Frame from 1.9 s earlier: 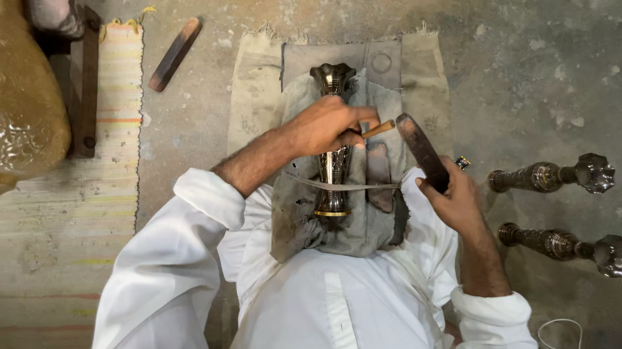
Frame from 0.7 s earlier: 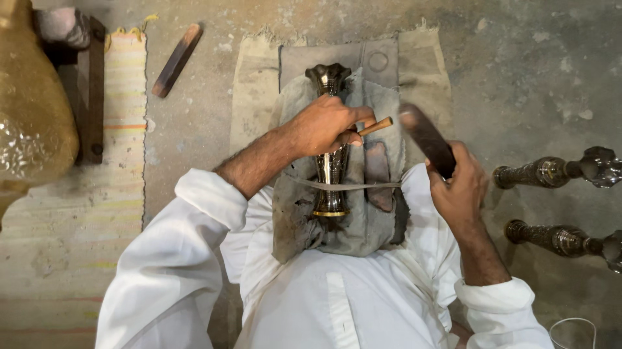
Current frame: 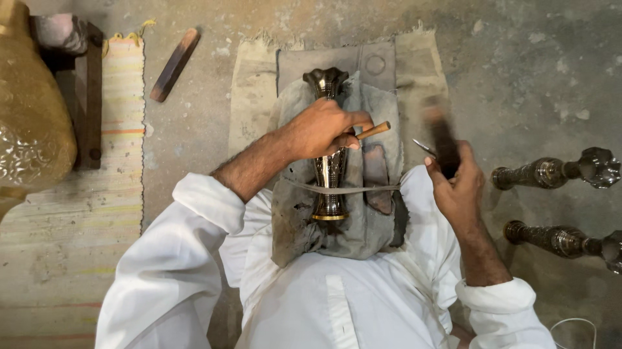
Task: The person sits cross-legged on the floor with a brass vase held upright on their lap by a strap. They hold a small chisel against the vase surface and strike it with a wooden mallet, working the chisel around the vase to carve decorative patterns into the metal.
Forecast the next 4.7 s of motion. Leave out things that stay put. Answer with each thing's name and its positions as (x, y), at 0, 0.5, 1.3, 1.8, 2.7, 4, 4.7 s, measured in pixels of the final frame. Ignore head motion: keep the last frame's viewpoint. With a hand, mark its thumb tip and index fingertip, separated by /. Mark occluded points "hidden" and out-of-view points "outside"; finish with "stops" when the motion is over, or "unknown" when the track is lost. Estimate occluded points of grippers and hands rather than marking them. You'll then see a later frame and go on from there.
small orange-handled chisel: (372, 131) (371, 133) (373, 135) (372, 135) (349, 133) (328, 132) (305, 150)
dark wooden mallet stick: (444, 145) (481, 148) (449, 149) (438, 155) (411, 162) (433, 135) (355, 200)
left hand: (361, 149)/(369, 126) (360, 150)/(366, 127) (360, 154)/(368, 129) (362, 153)/(368, 130) (341, 150)/(344, 129) (333, 145)/(330, 127) (325, 159)/(314, 149)
right hand: (428, 160)/(445, 148) (446, 152)/(466, 141) (424, 167)/(439, 151) (427, 167)/(442, 153) (408, 185)/(419, 170) (435, 156)/(439, 137) (349, 225)/(369, 201)

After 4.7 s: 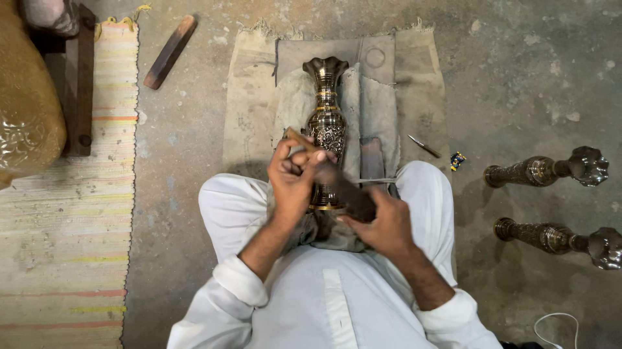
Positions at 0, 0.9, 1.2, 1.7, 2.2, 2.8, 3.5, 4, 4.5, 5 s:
small orange-handled chisel: (301, 142) (326, 139) (339, 143) (340, 142) (344, 140) (348, 140) (355, 142) (358, 140) stops
dark wooden mallet stick: (350, 194) (405, 176) (420, 161) (434, 124) (436, 119) (440, 125) (438, 133) (439, 130) (444, 143) (449, 153)
left hand: (321, 151)/(311, 142) (334, 156)/(329, 133) (342, 157)/(336, 134) (338, 155)/(332, 137) (343, 154)/(336, 136) (347, 155)/(341, 134) (353, 157)/(351, 136) (355, 157)/(355, 135) stops
right hand: (343, 219)/(363, 195) (384, 182)/(387, 168) (400, 177)/(402, 153) (433, 130)/(429, 112) (432, 127)/(431, 114) (438, 134)/(434, 116) (433, 145)/(433, 127) (426, 140)/(442, 131) (441, 149)/(445, 138) (447, 162)/(444, 147)

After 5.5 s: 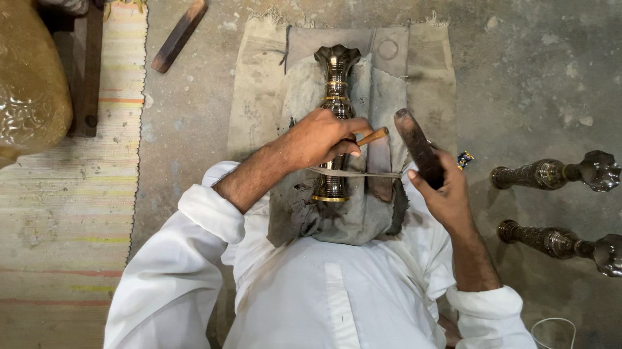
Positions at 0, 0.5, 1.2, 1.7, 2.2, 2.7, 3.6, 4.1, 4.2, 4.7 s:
small orange-handled chisel: (370, 138) (372, 137) (371, 132) (366, 131) (369, 131) (371, 135) (371, 140) (371, 142) (372, 142) (360, 129)
dark wooden mallet stick: (422, 152) (462, 145) (459, 139) (478, 131) (447, 140) (475, 136) (474, 152) (477, 154) (448, 158) (440, 168)
right hand: (408, 171)/(422, 150) (446, 157)/(460, 152) (443, 146)/(457, 138) (447, 143)/(466, 134) (445, 149)/(455, 134) (446, 144)/(462, 135) (445, 155)/(458, 147) (445, 159)/(466, 150) (450, 168)/(460, 147) (443, 170)/(427, 162)

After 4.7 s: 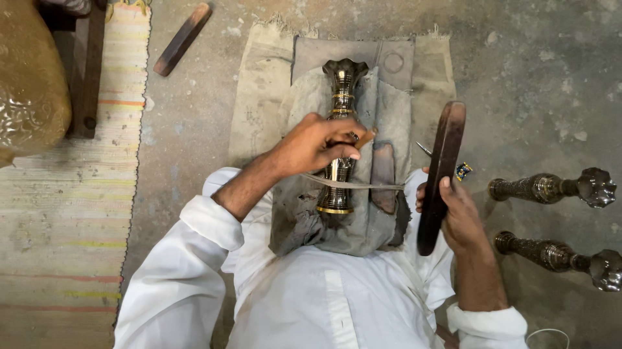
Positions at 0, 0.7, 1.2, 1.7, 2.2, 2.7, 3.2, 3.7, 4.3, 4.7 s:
small orange-handled chisel: (363, 140) (366, 145) (381, 204) (365, 170) (362, 146) (366, 145) (367, 146) (345, 125) (336, 139) (336, 140)
dark wooden mallet stick: (440, 178) (448, 166) (396, 190) (416, 195) (415, 191) (443, 164) (454, 153) (439, 169) (429, 152) (453, 112)
left hand: (358, 155)/(365, 134) (356, 157)/(361, 142) (375, 217)/(379, 198) (367, 187)/(369, 171) (357, 162)/(363, 141) (360, 161)/(363, 140) (360, 161)/(362, 143) (348, 143)/(350, 119) (343, 149)/(333, 129) (345, 147)/(332, 132)
right hand: (443, 181)/(427, 172) (446, 179)/(454, 148) (381, 212)/(383, 200) (402, 198)/(397, 190) (400, 205)/(401, 188) (443, 176)/(449, 146) (442, 165)/(459, 147) (439, 186)/(445, 165) (421, 161)/(431, 145) (446, 110)/(434, 97)

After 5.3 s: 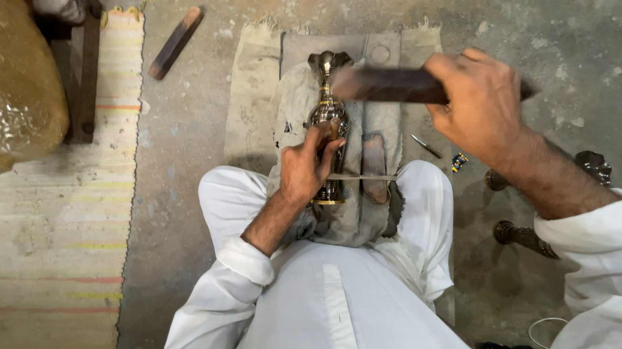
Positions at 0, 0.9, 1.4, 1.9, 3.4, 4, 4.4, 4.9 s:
small orange-handled chisel: (332, 131) (338, 129) (339, 129) (343, 130) (346, 130) (337, 129) (343, 134) (306, 118)
dark wooden mallet stick: (432, 86) (437, 67) (447, 56) (444, 68) (449, 89) (433, 122) (451, 112) (424, 161)
left hand: (338, 142)/(325, 128) (340, 143)/(330, 129) (342, 142)/(332, 124) (343, 143)/(333, 126) (345, 145)/(340, 122) (341, 143)/(338, 122) (344, 145)/(338, 128) (315, 134)/(309, 114)
right hand: (428, 93)/(434, 85) (422, 90)/(437, 76) (429, 92)/(445, 77) (431, 99)/(448, 84) (433, 113)/(450, 101) (430, 138)/(440, 124) (443, 119)/(444, 104) (413, 168)/(408, 154)

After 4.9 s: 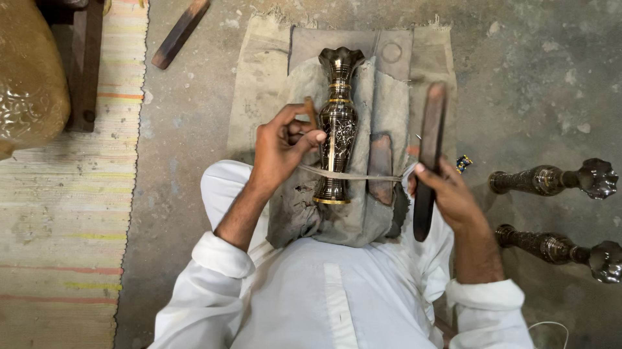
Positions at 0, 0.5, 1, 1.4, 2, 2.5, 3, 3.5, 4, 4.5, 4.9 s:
small orange-handled chisel: (312, 114) (366, 131) (370, 135) (372, 134) (367, 136) (369, 135) (370, 135) (370, 135) (358, 129) (361, 137) (361, 136)
dark wooden mallet stick: (429, 162) (424, 171) (436, 152) (444, 155) (429, 156) (454, 140) (447, 149) (462, 138) (457, 157) (454, 143) (449, 126)
left hand: (321, 131)/(316, 111) (360, 149)/(368, 123) (361, 147)/(371, 129) (362, 149)/(373, 128) (359, 152)/(366, 131) (361, 150)/(364, 130) (362, 149)/(365, 131) (362, 151)/(367, 130) (355, 145)/(362, 119) (356, 154)/(357, 132) (357, 152)/(359, 129)
right hand: (418, 169)/(412, 155) (411, 185)/(409, 172) (439, 165)/(449, 144) (443, 167)/(456, 142) (421, 172)/(436, 161) (444, 153)/(459, 139) (445, 156)/(449, 143) (443, 147)/(457, 139) (452, 169)/(452, 150) (452, 148)/(453, 131) (446, 139)/(454, 122)

